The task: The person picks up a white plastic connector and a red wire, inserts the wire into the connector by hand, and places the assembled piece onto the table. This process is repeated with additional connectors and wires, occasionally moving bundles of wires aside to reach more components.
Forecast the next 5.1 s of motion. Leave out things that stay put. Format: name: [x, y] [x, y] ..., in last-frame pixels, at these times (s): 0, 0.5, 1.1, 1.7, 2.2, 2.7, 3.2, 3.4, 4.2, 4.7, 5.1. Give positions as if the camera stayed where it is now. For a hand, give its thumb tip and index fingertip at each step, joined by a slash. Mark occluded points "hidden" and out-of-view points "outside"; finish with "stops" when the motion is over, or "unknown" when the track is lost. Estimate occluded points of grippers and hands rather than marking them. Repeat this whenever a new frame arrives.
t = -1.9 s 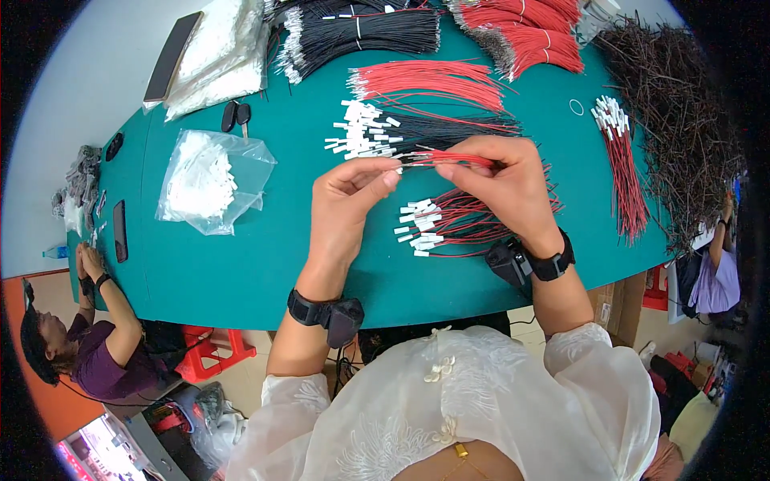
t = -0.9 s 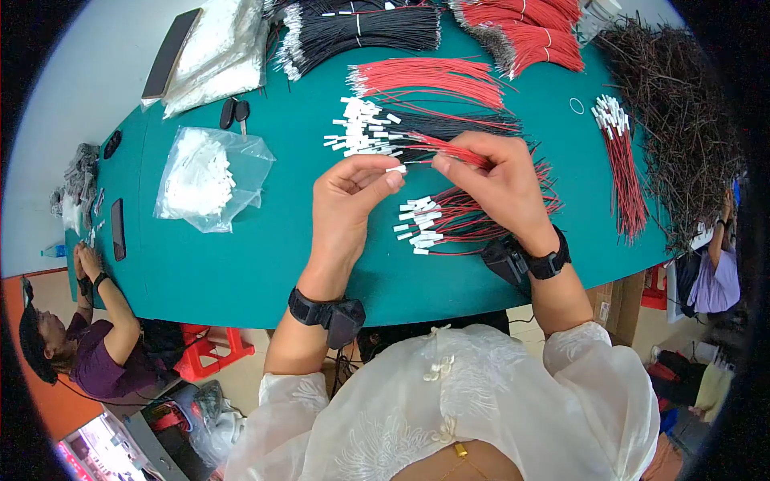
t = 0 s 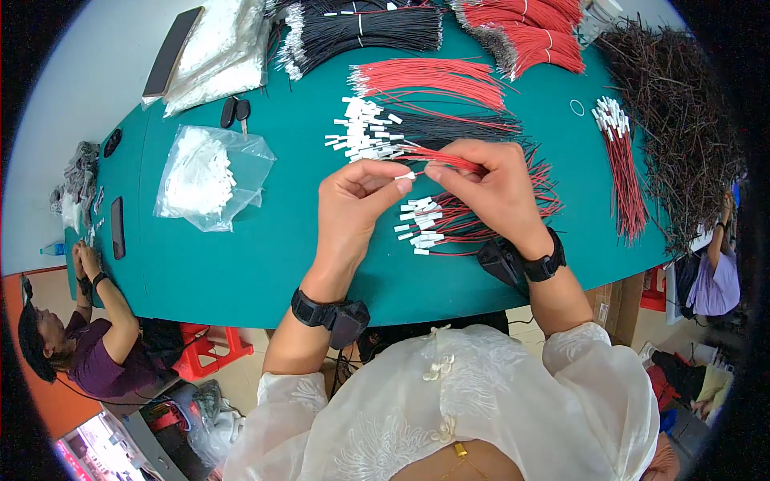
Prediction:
bunch of red wires: [458, 162] [451, 166] [482, 110] [434, 162] [452, 151] [466, 143] [466, 148] [464, 154] [451, 164] [476, 118] [434, 159]
white connector with black wire: [407, 177] [408, 178] [407, 190] [390, 197] [390, 197] [390, 197] [390, 197] [390, 197] hidden hidden hidden
white connector with black wire: hidden hidden hidden hidden hidden [354, 172] [385, 161] [397, 170] [411, 176] [406, 188] [407, 200]
left hand: [407, 184]/[402, 168] [406, 184]/[403, 169] [413, 194]/[409, 187] [395, 169]/[395, 163] [381, 169]/[378, 169] [351, 178]/[348, 170] [379, 167]/[379, 157] [390, 175]/[390, 164] [402, 181]/[401, 170] [403, 189]/[400, 181] [394, 170]/[391, 158]
right hand: [434, 174]/[440, 166] [428, 176]/[433, 167] [481, 133]/[484, 133] [434, 171]/[437, 177] [438, 170]/[444, 164] [446, 156]/[449, 152] [441, 163]/[446, 159] [439, 166]/[446, 160] [428, 175]/[434, 165] [474, 131]/[475, 127] [438, 166]/[440, 179]

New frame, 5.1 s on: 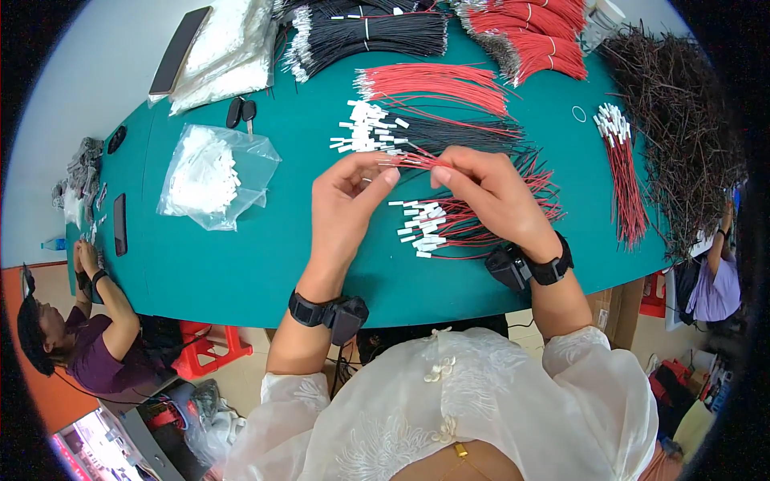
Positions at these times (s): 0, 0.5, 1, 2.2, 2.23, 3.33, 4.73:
bunch of red wires: [438, 164] [450, 165] [464, 157] [454, 166] [455, 166] [449, 159] [451, 166]
white connector with black wire: hidden hidden [386, 192] [410, 181] [410, 181] [410, 183] [419, 201]
left hand: [398, 173]/[395, 162] [399, 176]/[398, 170] [379, 193]/[377, 184] [409, 189]/[406, 175] [410, 190]/[407, 175] [409, 185]/[406, 178] [384, 167]/[384, 160]
right hand: [441, 170]/[443, 183] [431, 178]/[435, 174] [442, 171]/[445, 164] [435, 179]/[444, 171] [434, 179]/[444, 171] [444, 164]/[447, 164] [441, 172]/[441, 175]

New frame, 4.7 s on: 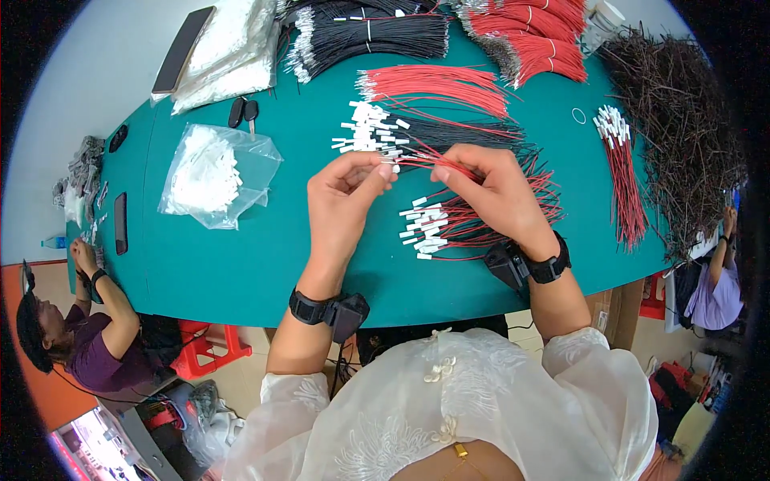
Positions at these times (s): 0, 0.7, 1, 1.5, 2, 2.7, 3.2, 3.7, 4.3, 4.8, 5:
bunch of red wires: [451, 166] [453, 167] [459, 167] [460, 172] [471, 158] [455, 173] [455, 172] [523, 111] [432, 178] [439, 185] [440, 182]
white connector with black wire: [395, 168] [398, 172] [409, 177] [410, 176] [408, 173] [416, 182] [418, 183] [417, 203] hidden hidden hidden
left hand: [385, 167]/[386, 160] [390, 172]/[391, 166] [402, 180]/[402, 173] [405, 181]/[402, 172] [405, 181]/[401, 165] [413, 187]/[411, 175] [413, 185]/[413, 174] [417, 198]/[414, 192] [405, 179]/[407, 155] [402, 178]/[400, 161] [410, 177]/[408, 167]
right hand: [441, 172]/[442, 175] [438, 177]/[438, 174] [432, 180]/[435, 170] [435, 183]/[440, 173] [445, 170]/[450, 164] [439, 181]/[439, 168] [436, 181]/[437, 168] [529, 113]/[528, 112] [433, 182]/[437, 181] [431, 189]/[431, 193] [434, 192]/[429, 198]

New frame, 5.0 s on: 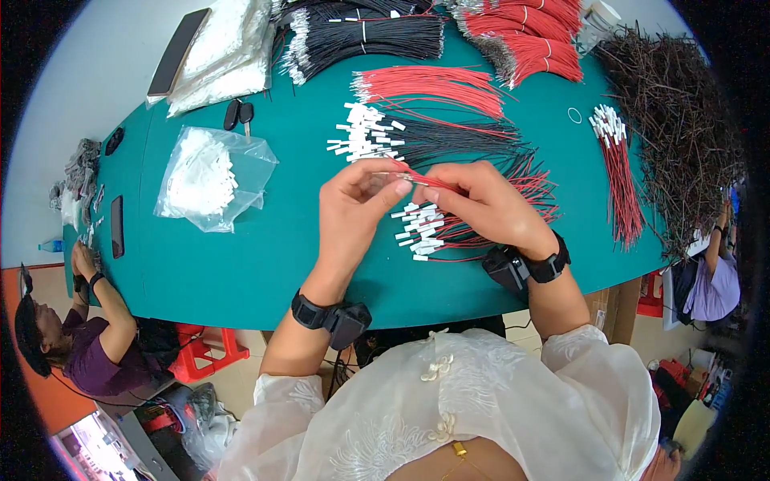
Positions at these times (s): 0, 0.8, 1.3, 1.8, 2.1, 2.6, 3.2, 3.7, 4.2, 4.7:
bunch of red wires: [436, 183] [431, 174] [425, 191] [418, 196] [430, 170] [436, 172] [470, 149] [462, 157] [464, 171] [459, 169]
white connector with black wire: hidden hidden hidden hidden hidden hidden [364, 178] [385, 169] [399, 174] [410, 183]
left hand: [405, 178]/[403, 169] [403, 180]/[399, 162] [412, 195]/[415, 136] [414, 190]/[422, 153] [412, 184]/[408, 150] [401, 180]/[401, 175] [382, 175]/[375, 169] [385, 175]/[383, 160] [394, 178]/[395, 165] [405, 185]/[404, 175]
right hand: [429, 193]/[425, 199] [432, 183]/[429, 200] [420, 204]/[430, 206] [416, 211]/[408, 202] [429, 185]/[420, 187] [426, 186]/[423, 191] [444, 159]/[447, 152] [436, 167]/[439, 161] [439, 178]/[438, 164] [432, 184]/[436, 174]

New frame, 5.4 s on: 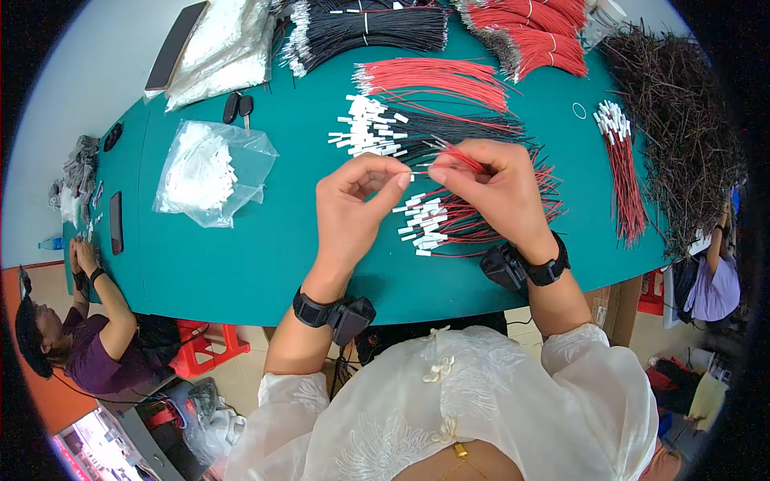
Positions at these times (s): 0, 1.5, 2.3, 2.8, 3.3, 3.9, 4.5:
bunch of red wires: [464, 159] [451, 165] [444, 169] [506, 116] [459, 150] [466, 159] [466, 156]
white connector with black wire: [409, 177] [414, 178] [414, 178] [419, 200] stops
white connector with black wire: hidden hidden hidden hidden [373, 180] [406, 174] [407, 175]
left hand: [406, 176]/[403, 167] [408, 183]/[407, 173] [411, 181]/[409, 171] [416, 196]/[413, 187] [370, 185]/[364, 180] [402, 174]/[409, 162] [403, 176]/[410, 163]
right hand: [438, 176]/[442, 167] [435, 176]/[437, 163] [432, 178]/[432, 162] [502, 126]/[508, 125] [449, 157]/[456, 158] [440, 173]/[441, 161] [442, 172]/[443, 160]

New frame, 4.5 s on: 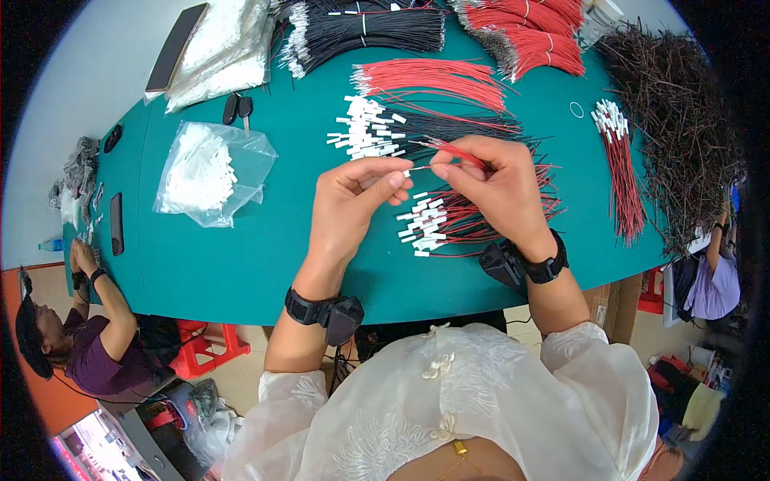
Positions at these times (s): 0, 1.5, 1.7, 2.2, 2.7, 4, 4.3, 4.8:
bunch of red wires: [463, 155] [443, 170] [466, 140] [458, 146] [456, 152] [453, 165] [452, 170] hidden
white connector with black wire: [404, 174] [412, 180] [411, 186] [419, 190] stops
white connector with black wire: hidden hidden hidden [380, 173] [394, 162] [400, 172] [407, 178] [402, 174]
left hand: [401, 175]/[407, 163] [409, 179]/[410, 173] [414, 187]/[410, 181] [368, 182]/[366, 171] [387, 169]/[383, 159] [390, 172]/[396, 164] stops
right hand: [439, 171]/[441, 160] [432, 177]/[434, 168] [462, 150]/[465, 140] [449, 153]/[455, 149] [434, 165]/[441, 164] [441, 174]/[442, 163] [437, 179]/[438, 167] unknown

